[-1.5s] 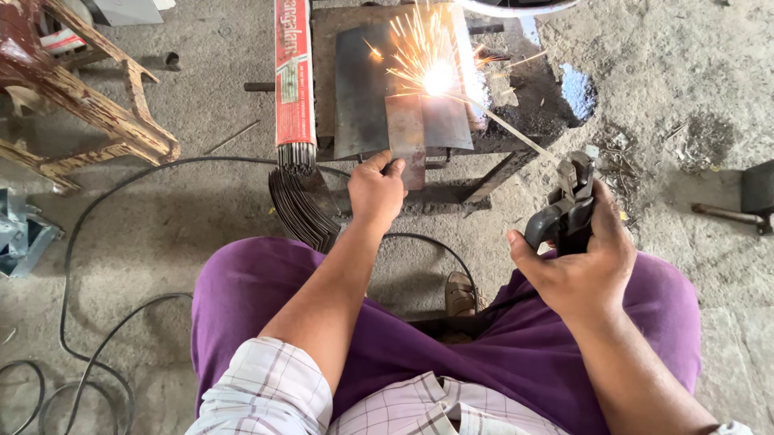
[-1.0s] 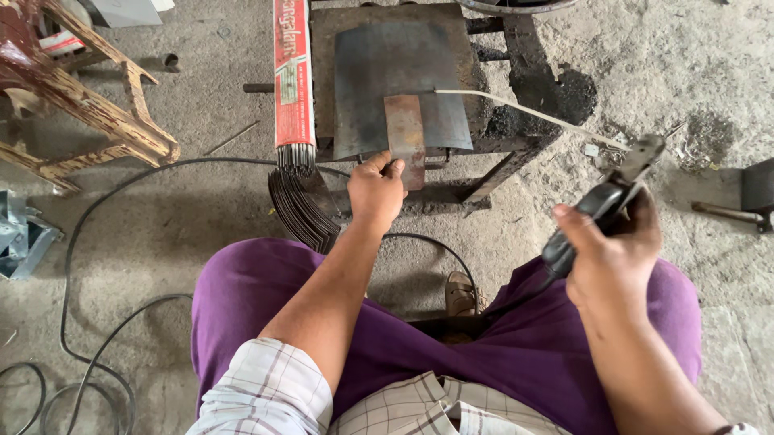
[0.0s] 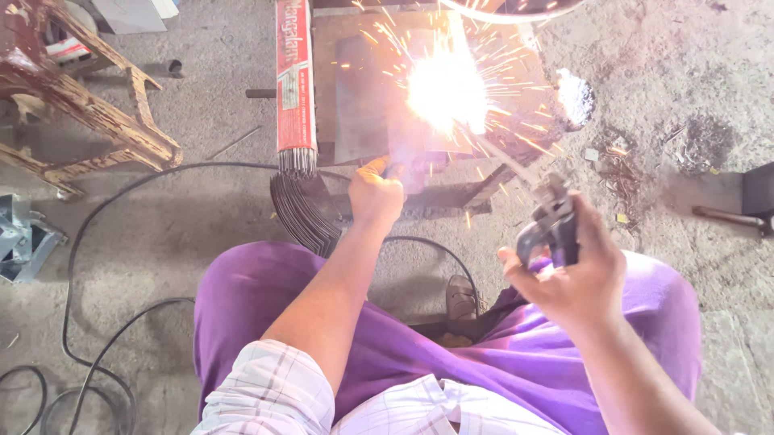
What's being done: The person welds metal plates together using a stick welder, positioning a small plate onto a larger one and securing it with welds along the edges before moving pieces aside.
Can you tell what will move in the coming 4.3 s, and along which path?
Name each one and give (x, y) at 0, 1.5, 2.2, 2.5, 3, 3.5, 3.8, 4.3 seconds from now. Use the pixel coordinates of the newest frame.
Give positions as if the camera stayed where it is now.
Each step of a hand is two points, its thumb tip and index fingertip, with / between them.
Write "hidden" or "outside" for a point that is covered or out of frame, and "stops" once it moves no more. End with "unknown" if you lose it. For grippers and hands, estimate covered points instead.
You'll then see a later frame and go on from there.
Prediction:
black electrode holder with welding rod: (554, 224) (605, 216) (596, 214) (594, 212) stops
right hand: (507, 248)/(544, 211) (570, 227)/(607, 204) (559, 227)/(597, 191) (561, 225)/(590, 197) (561, 224)/(594, 185) (567, 221)/(597, 185) (565, 218)/(590, 199) (567, 223)/(596, 180)

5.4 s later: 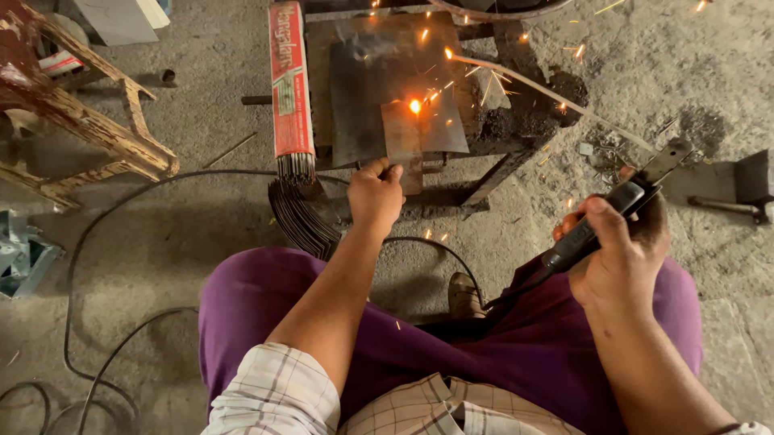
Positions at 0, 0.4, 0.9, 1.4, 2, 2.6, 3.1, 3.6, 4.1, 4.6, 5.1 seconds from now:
black electrode holder with welding rod: (619, 203) (549, 253) (380, 353) (362, 329) (360, 317) (361, 315) (364, 305) stops
left hand: (399, 167)/(389, 160) (403, 167)/(384, 172) (418, 185)/(420, 195) (428, 184)/(418, 204) (424, 182)/(422, 201) (431, 181)/(418, 205) (429, 179)/(417, 210) (429, 179)/(421, 210) (434, 180)/(425, 206) (432, 181)/(421, 207) (409, 226)/(408, 221)
right hand: (590, 206)/(621, 180) (494, 287)/(530, 255) (365, 404)/(377, 314) (346, 377)/(367, 291) (348, 358)/(362, 282) (348, 361)/(369, 281) (349, 353)/(371, 272) (350, 350)/(372, 273) (348, 349)/(361, 279) (344, 346)/(356, 272) (344, 347)/(358, 272)

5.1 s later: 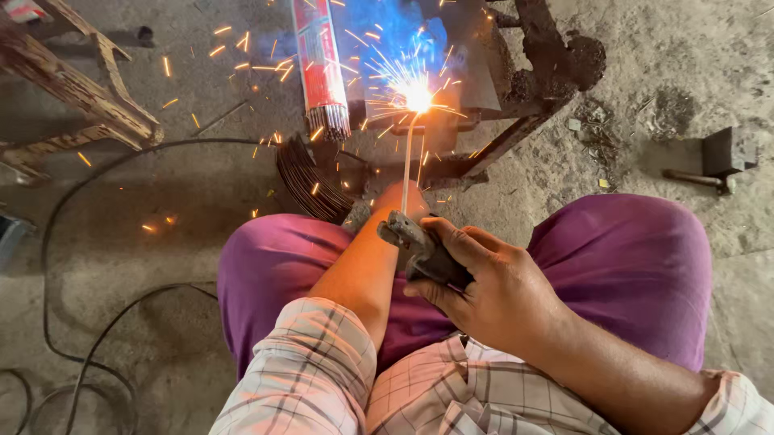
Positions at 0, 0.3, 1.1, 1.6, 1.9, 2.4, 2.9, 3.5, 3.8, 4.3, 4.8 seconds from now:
black electrode holder with welding rod: (426, 250) (625, 172) (604, 201) (604, 200) (605, 200) (602, 199) (605, 197) (591, 193) stops
left hand: (418, 202)/(415, 198) (425, 209)/(414, 197) (419, 216)/(408, 157) (418, 218)/(405, 161) (418, 215)/(403, 163) (425, 215)/(409, 155) (426, 216)/(411, 154) (425, 219)/(408, 159) (427, 216)/(412, 156) (423, 221)/(405, 164) (423, 220)/(406, 163)
right hand: (412, 293)/(423, 221) (601, 186)/(612, 153) (578, 204)/(594, 179) (578, 203)/(593, 179) (585, 206)/(596, 180) (580, 204)/(591, 178) (579, 203)/(594, 177) (563, 201)/(581, 177) (570, 202)/(587, 177) stops

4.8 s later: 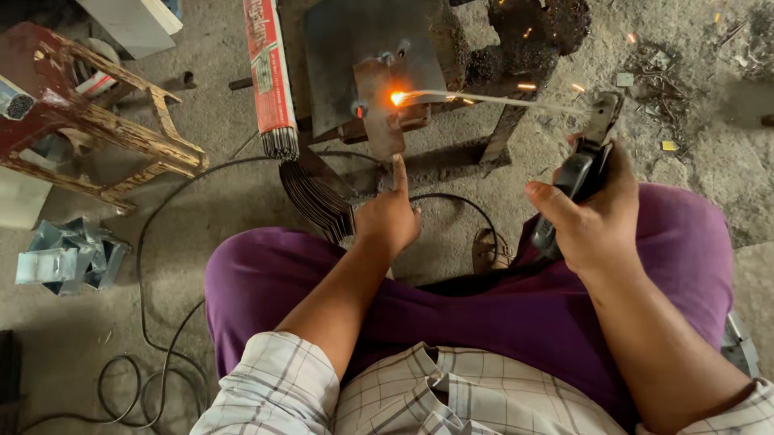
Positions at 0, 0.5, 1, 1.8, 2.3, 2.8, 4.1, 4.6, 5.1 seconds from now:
black electrode holder with welding rod: (579, 169) (579, 169) (576, 169) (590, 168) (515, 169) (336, 199) (414, 120) (350, 190) (477, 112)
left hand: (415, 214)/(390, 158) (421, 215)/(391, 155) (418, 212)/(392, 157) (426, 211)/(392, 152) (432, 211)/(398, 149) (415, 195)/(428, 171) (446, 204)/(427, 141) (440, 202)/(428, 148) (437, 211)/(419, 140)
right hand: (535, 185)/(571, 144) (534, 190)/(567, 149) (533, 188)/(567, 148) (549, 181)/(578, 142) (471, 195)/(504, 153) (331, 240)/(334, 162) (384, 101)/(412, 102) (354, 221)/(349, 161) (448, 98)/(488, 77)

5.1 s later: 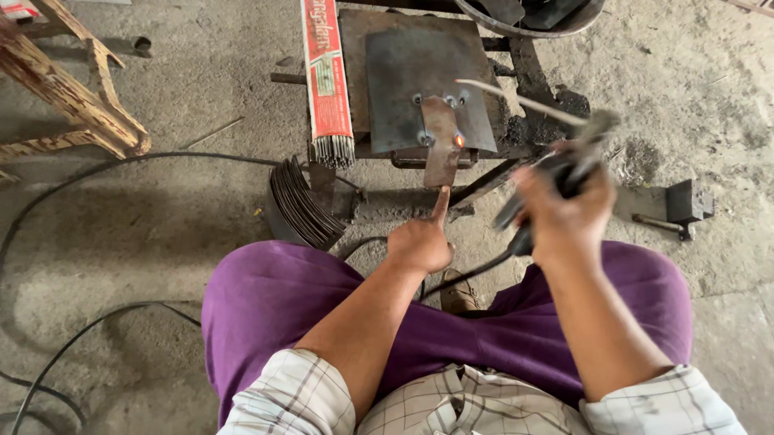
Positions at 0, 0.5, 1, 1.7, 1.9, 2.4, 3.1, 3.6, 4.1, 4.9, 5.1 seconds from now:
black electrode holder with welding rod: (559, 178) (450, 214) (451, 210) (452, 207) (451, 206) (450, 206) (449, 204) (444, 217) stops
left hand: (444, 250)/(441, 183) (451, 245)/(440, 205) (452, 244)/(441, 226) (455, 246)/(442, 242) (455, 246)/(443, 243) (453, 243)/(444, 239) (453, 249)/(444, 242) (453, 255)/(446, 247) (456, 256)/(453, 249) stops
right hand: (547, 161)/(567, 155) (428, 239)/(455, 186) (428, 235)/(460, 181) (428, 234)/(461, 177) (427, 235)/(461, 177) (427, 236)/(459, 178) (426, 236)/(455, 177) (421, 253)/(449, 192) stops

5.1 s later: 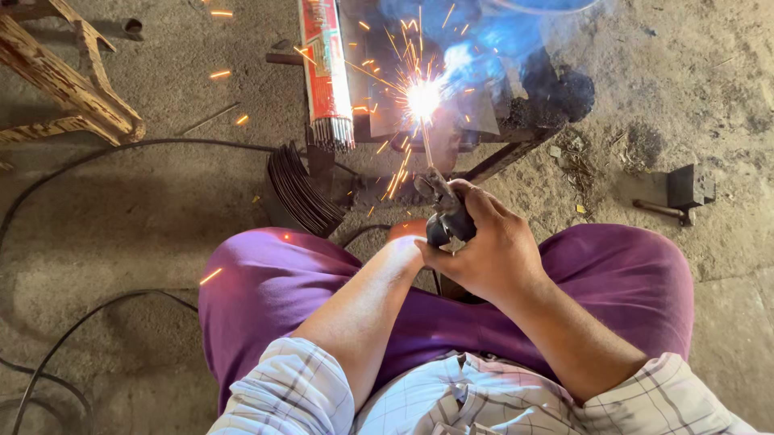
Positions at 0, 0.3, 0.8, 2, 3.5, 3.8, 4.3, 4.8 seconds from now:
black electrode holder with welding rod: (446, 208) (448, 207) (459, 206) (563, 198) (553, 191) stops
left hand: (455, 248)/(456, 242) (448, 253)/(447, 246) (448, 255)/(441, 245) (412, 277)/(400, 254) (398, 282)/(383, 264) (403, 277)/(392, 250) (399, 278)/(388, 256) (401, 279)/(393, 246)
right hand: (420, 245)/(449, 184) (422, 244)/(451, 183) (431, 239)/(464, 176) (543, 190)/(562, 175) (534, 192)/(548, 181) (535, 191)/(546, 182) (526, 190)/(542, 179) (531, 190)/(547, 174)

